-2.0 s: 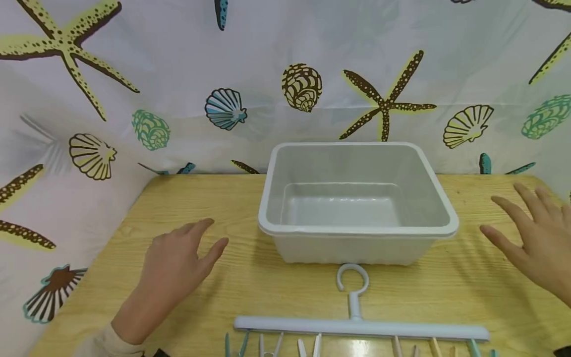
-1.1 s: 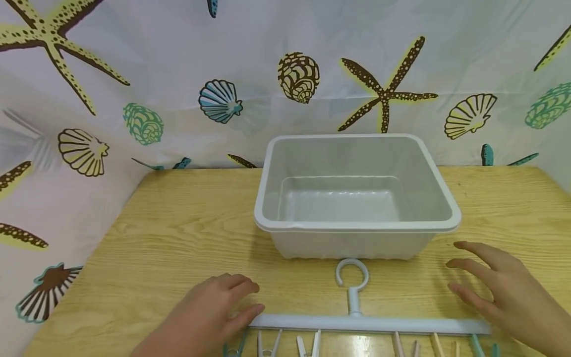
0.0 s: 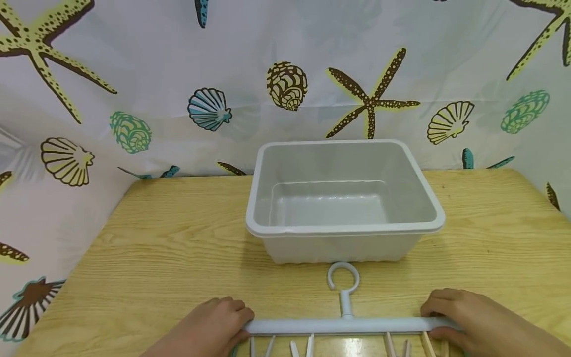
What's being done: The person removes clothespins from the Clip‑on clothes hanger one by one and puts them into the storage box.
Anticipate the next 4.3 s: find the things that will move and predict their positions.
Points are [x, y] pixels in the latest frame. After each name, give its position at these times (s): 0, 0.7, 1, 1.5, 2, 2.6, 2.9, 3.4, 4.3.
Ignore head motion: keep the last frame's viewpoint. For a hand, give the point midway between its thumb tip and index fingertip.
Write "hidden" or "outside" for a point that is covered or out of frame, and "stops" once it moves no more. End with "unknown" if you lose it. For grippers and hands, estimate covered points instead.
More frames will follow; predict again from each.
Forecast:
pale blue clip-on clothes hanger: [347, 325] [349, 330] [348, 329] [346, 309] [335, 275] [328, 221] [322, 211] [302, 194] [312, 185]
mint green clothespin: hidden hidden hidden hidden [450, 299] [446, 258] [438, 242] [429, 206] [473, 210]
pale yellow clothespin: [433, 347] [435, 350] [435, 349] [426, 327] [423, 297] [419, 254] [411, 239] [396, 215] [415, 210]
pale pink clothespin: [397, 347] [400, 351] [400, 350] [388, 328] [380, 299] [373, 253] [369, 240] [354, 220] [366, 214]
left hand: [239, 318] [237, 323] [234, 323] [225, 303] [241, 267] [266, 213] [259, 213] [243, 208] [248, 198]
right hand: [394, 314] [400, 316] [403, 316] [405, 299] [409, 267] [403, 220] [395, 203] [395, 182] [427, 211]

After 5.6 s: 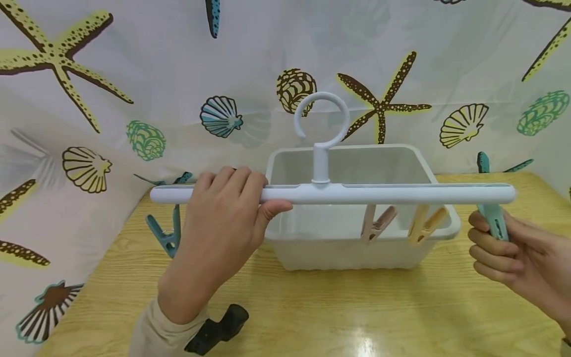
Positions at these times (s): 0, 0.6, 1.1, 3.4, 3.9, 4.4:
pale blue clip-on clothes hanger: [321, 194] [322, 192] [312, 186] [322, 208] stops
mint green clothespin: [493, 220] [489, 219] [487, 215] hidden [486, 173] [475, 173]
pale yellow clothespin: [425, 226] [426, 219] [413, 212] [421, 249] [420, 249] [427, 243]
pale pink clothespin: [376, 225] [377, 221] [367, 214] [373, 245] [372, 245] [377, 241]
left hand: [259, 197] [257, 198] [252, 192] [255, 213] [256, 214] [259, 216]

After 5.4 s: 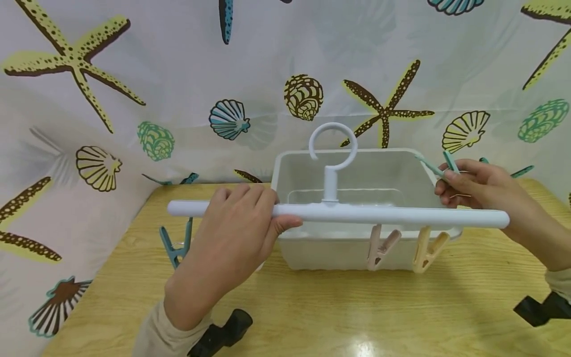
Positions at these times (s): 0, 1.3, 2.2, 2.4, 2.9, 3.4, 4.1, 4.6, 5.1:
pale blue clip-on clothes hanger: [331, 211] [334, 221] [326, 213] [325, 208] [327, 203] [332, 202] [344, 200] stops
mint green clothespin: [443, 170] [393, 177] hidden hidden hidden hidden hidden hidden hidden
pale yellow clothespin: [428, 251] [428, 263] [417, 252] [419, 244] [428, 234] [434, 237] [457, 221] [456, 235] [465, 237]
pale pink clothespin: [381, 249] [381, 259] [373, 249] [374, 241] [380, 234] [386, 234] [395, 231] [398, 240] [400, 241]
left hand: [268, 217] [270, 224] [264, 219] [263, 216] [266, 211] [273, 208] [284, 203] stops
right hand: [412, 176] [366, 180] [361, 194] [371, 188] [409, 199] [406, 227] [418, 223] [427, 227] [426, 230]

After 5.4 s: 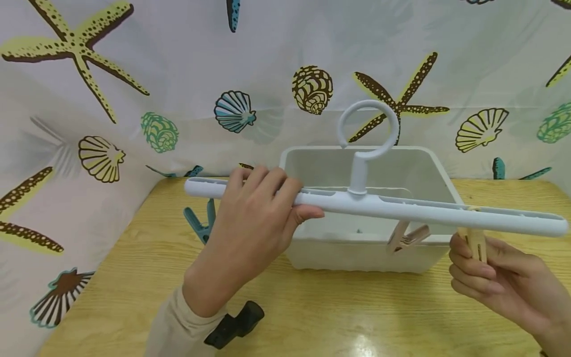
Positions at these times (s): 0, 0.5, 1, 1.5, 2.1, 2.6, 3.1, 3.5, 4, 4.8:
pale blue clip-on clothes hanger: [357, 203] [359, 205] [368, 203] [350, 189] [347, 190] [348, 193] [348, 200] stops
pale yellow clothespin: [476, 243] [478, 239] [487, 228] [472, 241] [474, 241] [482, 243] [497, 243] [507, 246] [510, 248] [507, 224]
pale pink clothespin: [406, 238] [409, 240] [428, 241] [409, 223] [403, 223] [401, 226] [399, 235] [397, 244] [396, 249] [399, 244]
left hand: [288, 203] [292, 207] [302, 214] [286, 206] [285, 203] [286, 205] [288, 209] stops
right hand: [434, 238] [439, 233] [445, 232] [434, 238] [437, 236] [442, 239] [452, 241] [460, 242] [462, 241] [467, 217]

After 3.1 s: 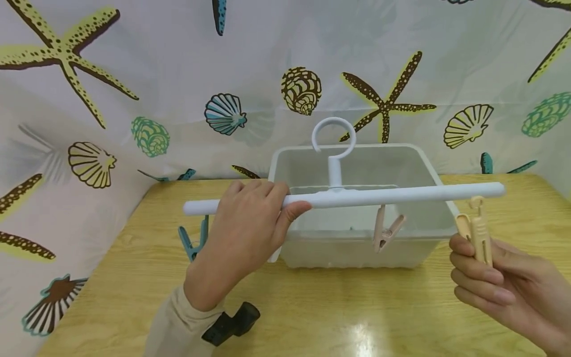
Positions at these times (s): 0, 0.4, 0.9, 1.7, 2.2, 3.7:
pale blue clip-on clothes hanger: [336, 198] [335, 203] [334, 205] [336, 202] [335, 206] [335, 213]
pale yellow clothespin: [478, 236] [488, 238] [490, 240] [489, 217] [481, 203] [456, 129]
pale pink clothespin: [386, 231] [385, 240] [384, 245] [387, 240] [385, 245] [383, 254]
right hand: [436, 236] [444, 236] [446, 235] [451, 212] [448, 199] [420, 139]

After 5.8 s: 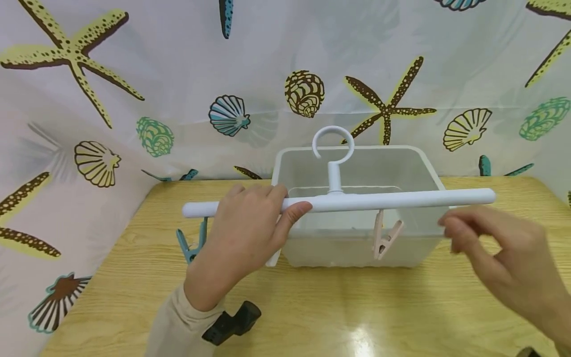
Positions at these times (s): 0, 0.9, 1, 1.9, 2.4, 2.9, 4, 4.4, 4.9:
pale blue clip-on clothes hanger: [336, 201] [342, 206] [342, 207] [346, 192] [338, 191] [333, 193] [345, 225] stops
pale pink clothespin: [385, 237] [406, 233] [406, 233] [402, 245] [395, 259] [405, 250] [417, 214] [414, 191] [403, 181]
left hand: [277, 212] [284, 217] [283, 217] [286, 213] [279, 210] [274, 208] [285, 225] stops

